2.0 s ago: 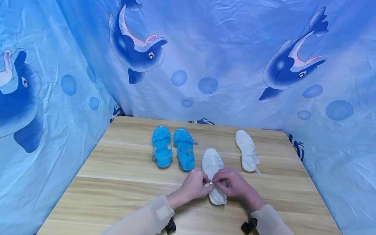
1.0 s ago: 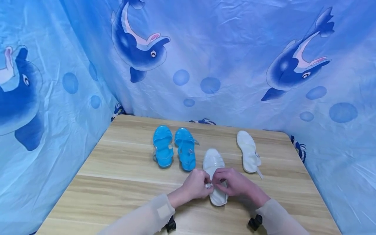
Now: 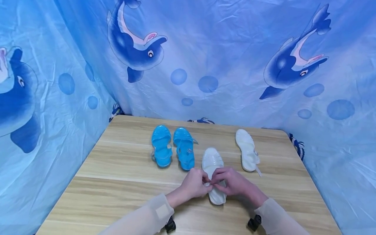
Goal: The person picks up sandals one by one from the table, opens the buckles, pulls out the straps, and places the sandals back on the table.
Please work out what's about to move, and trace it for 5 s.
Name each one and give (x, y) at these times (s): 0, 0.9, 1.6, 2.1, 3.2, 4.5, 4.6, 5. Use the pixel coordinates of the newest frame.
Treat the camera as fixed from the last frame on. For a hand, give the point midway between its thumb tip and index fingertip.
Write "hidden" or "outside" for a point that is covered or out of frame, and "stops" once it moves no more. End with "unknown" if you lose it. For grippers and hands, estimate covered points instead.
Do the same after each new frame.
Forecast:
left hand: (209, 187) (209, 187) (208, 187) (209, 187) (209, 188) (216, 182) stops
right hand: (210, 188) (212, 186) (213, 186) (212, 186) (213, 185) (215, 183) stops

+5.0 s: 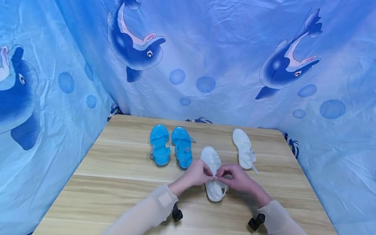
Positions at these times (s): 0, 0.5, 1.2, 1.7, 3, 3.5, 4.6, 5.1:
right hand: (215, 181) (210, 178) (208, 177) (210, 177) (209, 177) (206, 177) stops

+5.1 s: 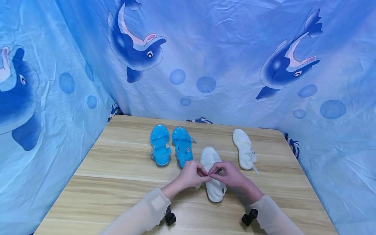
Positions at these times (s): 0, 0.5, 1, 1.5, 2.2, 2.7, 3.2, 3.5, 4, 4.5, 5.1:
left hand: (207, 179) (207, 179) (207, 179) (207, 179) (207, 179) (207, 179) (207, 179) (207, 179) (207, 179) (206, 179) (210, 166)
right hand: (206, 177) (207, 177) (207, 178) (207, 179) (208, 177) (209, 178) (208, 179) (207, 178) (209, 178) (208, 178) (215, 173)

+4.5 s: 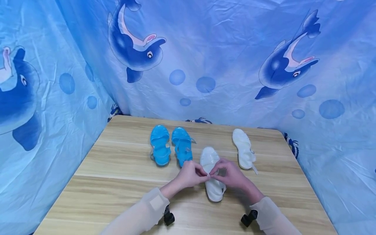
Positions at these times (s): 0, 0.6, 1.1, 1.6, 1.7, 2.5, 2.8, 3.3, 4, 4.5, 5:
white sandal: (213, 174) (213, 174) (212, 174) (210, 158) (210, 154) (205, 150) stops
white sandal: (244, 149) (244, 149) (244, 149) (244, 149) (244, 149) (244, 149) (244, 149) (244, 148) (244, 148) (235, 161) (230, 172)
left hand: (206, 179) (209, 165) (208, 148) (211, 135) (210, 132) (211, 131) (229, 128) unknown
right hand: (208, 178) (215, 173) (213, 196) (209, 177) (208, 173) (205, 162) (235, 153) (245, 161) (242, 160) (232, 176) (228, 185)

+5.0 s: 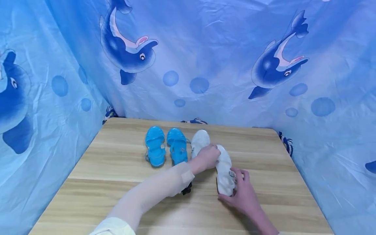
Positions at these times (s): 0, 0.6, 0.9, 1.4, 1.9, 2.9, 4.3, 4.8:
left hand: (215, 160) (223, 174) (227, 175) (229, 179) stops
right hand: (223, 184) (230, 183) (230, 184) (231, 183) stops

